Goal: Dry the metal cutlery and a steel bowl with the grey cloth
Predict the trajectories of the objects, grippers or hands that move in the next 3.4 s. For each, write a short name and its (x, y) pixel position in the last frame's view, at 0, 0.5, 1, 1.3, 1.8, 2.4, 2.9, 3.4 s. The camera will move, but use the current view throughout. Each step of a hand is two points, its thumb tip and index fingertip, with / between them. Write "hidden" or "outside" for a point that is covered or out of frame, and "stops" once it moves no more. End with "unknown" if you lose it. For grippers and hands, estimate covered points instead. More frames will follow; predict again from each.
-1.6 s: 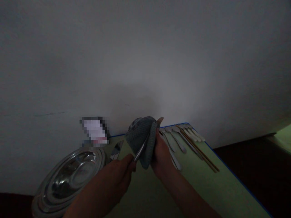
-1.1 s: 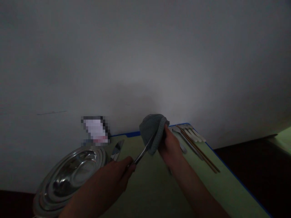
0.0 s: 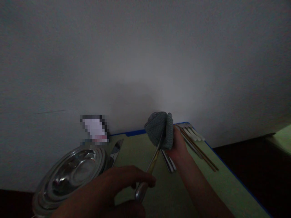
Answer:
steel table knife: (156, 157) (150, 146) (150, 147) (142, 144) (151, 150) (152, 153) (152, 160) (146, 152)
grey cloth: (160, 129) (159, 128) (148, 135) (141, 138) (151, 131) (160, 130) (167, 137) (151, 133)
left hand: (137, 209)/(145, 183) (141, 163)/(144, 151) (145, 180)/(150, 156) (143, 167)/(146, 157) (140, 181)/(146, 179) (142, 177)/(143, 170) (147, 172)/(142, 193) (145, 173)/(138, 183)
right hand: (169, 120)/(161, 119) (166, 120)/(159, 118) (155, 124)/(149, 125) (148, 131)/(144, 129) (161, 122)/(156, 121) (164, 124)/(160, 122) (173, 125)/(172, 126) (158, 124)/(154, 123)

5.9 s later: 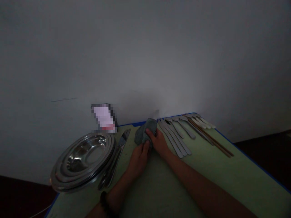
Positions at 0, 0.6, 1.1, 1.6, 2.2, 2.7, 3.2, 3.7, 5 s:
steel table knife: (148, 138) (156, 147) (153, 143) (153, 144) (153, 143) (155, 144) (154, 144) (154, 142) (155, 141)
grey cloth: (146, 132) (154, 129) (151, 130) stops
left hand: (148, 142)/(151, 152) (159, 158)/(156, 165) (156, 152)/(157, 155) (157, 153)/(157, 157) (157, 153)/(156, 162) (157, 154)/(155, 163) (157, 154)/(156, 160) (155, 153)/(156, 155) (156, 154)/(156, 155)
right hand: (147, 129)/(146, 129) (160, 122)/(152, 123) (157, 122)/(150, 124) (156, 122)/(149, 124) (158, 122)/(150, 124) stops

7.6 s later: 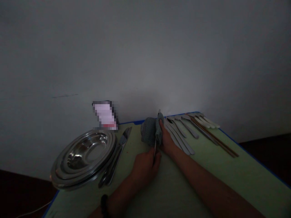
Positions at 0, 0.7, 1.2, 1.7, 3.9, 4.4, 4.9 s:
steel table knife: (156, 141) (156, 141) (156, 141) (156, 141) hidden (147, 147) (150, 146)
grey cloth: (151, 130) (152, 130) (152, 130) (151, 131) (147, 134) (149, 131) (147, 134)
right hand: (160, 120)/(151, 122) (159, 120)/(151, 123) (159, 120)/(150, 123) (159, 120)/(150, 122) (154, 123)/(153, 133) (155, 123)/(151, 129) unknown

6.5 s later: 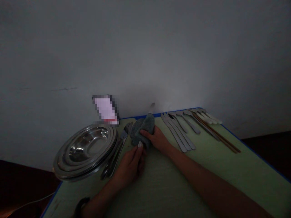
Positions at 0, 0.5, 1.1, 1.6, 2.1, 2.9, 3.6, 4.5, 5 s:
steel table knife: (142, 139) (144, 129) (143, 136) (144, 140) (156, 141) (151, 133) (148, 132) (153, 135) (150, 128)
grey cloth: (142, 131) (141, 130) (141, 132) (143, 133) (163, 121) (153, 127) (146, 135) (154, 126) (148, 130)
left hand: (143, 146)/(146, 156) (142, 146)/(141, 158) (145, 150)/(143, 164) (147, 150)/(145, 163) (150, 161)/(145, 176) (149, 156)/(146, 169) (148, 157)/(144, 169) (151, 160)/(146, 174) (147, 153)/(147, 162)
right hand: (140, 132)/(142, 126) (134, 139)/(142, 126) (139, 131)/(141, 129) (144, 126)/(144, 133) (170, 112)/(163, 114) (155, 117)/(155, 129) (147, 127)/(149, 140) (156, 118)/(155, 131) (150, 122)/(150, 131)

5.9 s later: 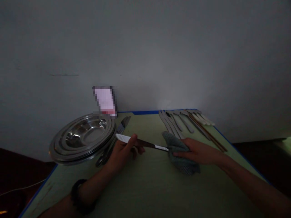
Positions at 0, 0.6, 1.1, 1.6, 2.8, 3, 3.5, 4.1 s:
steel table knife: (144, 144) (141, 145) (141, 145) (141, 146) (159, 135) (162, 132) (141, 117) (171, 112)
grey cloth: (181, 154) (161, 157) (177, 163) (177, 164) (168, 112) (176, 108) (150, 133) (146, 133)
left hand: (139, 135)/(142, 150) (135, 134)/(134, 151) (139, 137)/(140, 151) (135, 135)/(133, 143) (153, 155)/(152, 165) (152, 153)/(151, 163) (139, 138)/(140, 146) (146, 148)/(149, 151)
right hand: (175, 154)/(178, 157) (150, 156)/(155, 160) (167, 161)/(177, 166) (164, 163)/(173, 168) (172, 103)/(168, 113) (184, 98)/(178, 105) (149, 119)/(151, 114) (166, 112)/(165, 111)

